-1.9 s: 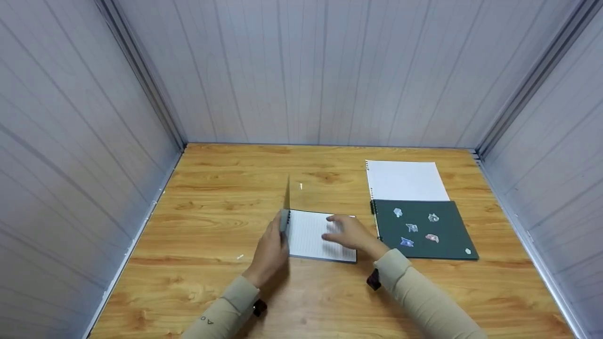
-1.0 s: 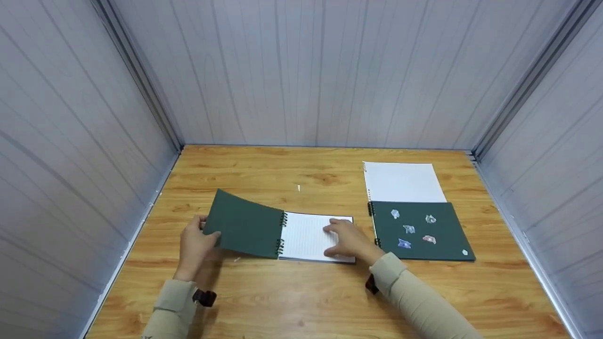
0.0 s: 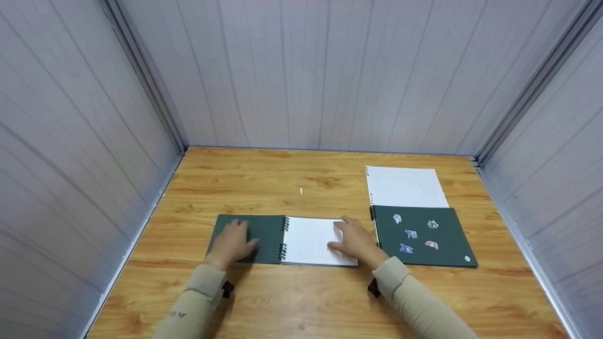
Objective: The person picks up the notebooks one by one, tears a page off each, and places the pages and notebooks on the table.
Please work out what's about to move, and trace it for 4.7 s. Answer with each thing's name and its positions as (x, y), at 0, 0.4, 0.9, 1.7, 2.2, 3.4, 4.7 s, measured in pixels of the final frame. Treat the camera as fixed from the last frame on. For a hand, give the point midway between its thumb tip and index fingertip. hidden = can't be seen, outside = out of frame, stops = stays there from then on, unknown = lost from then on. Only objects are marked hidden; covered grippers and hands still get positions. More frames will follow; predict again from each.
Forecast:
left hand: (248, 230) (272, 228) stops
right hand: (328, 233) (333, 232) (333, 231) (338, 225) (340, 229) (341, 242) (348, 246)

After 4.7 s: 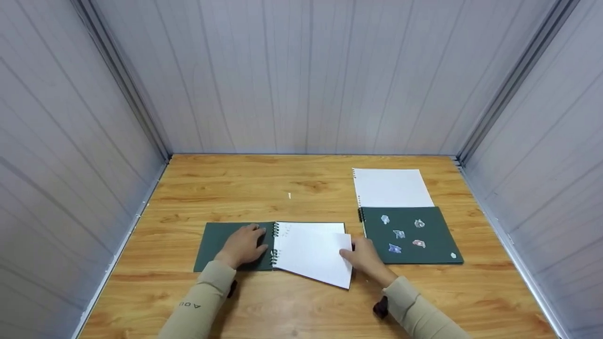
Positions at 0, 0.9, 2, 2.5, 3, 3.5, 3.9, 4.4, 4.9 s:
small white notebook page: (314, 256) (321, 238) (312, 197) stops
left hand: (262, 236) (263, 236) (263, 237) (262, 237) (220, 237) (214, 248) (213, 245) (207, 235) (216, 225)
right hand: (338, 249) (346, 229) (335, 196) (340, 196) (334, 203) (325, 244) (325, 251) stops

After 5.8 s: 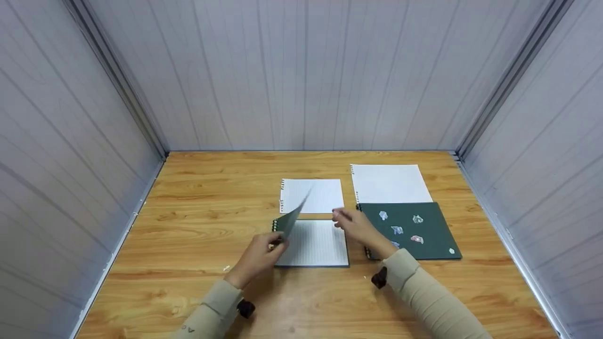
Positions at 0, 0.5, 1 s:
left hand: (286, 240) (306, 252) unknown

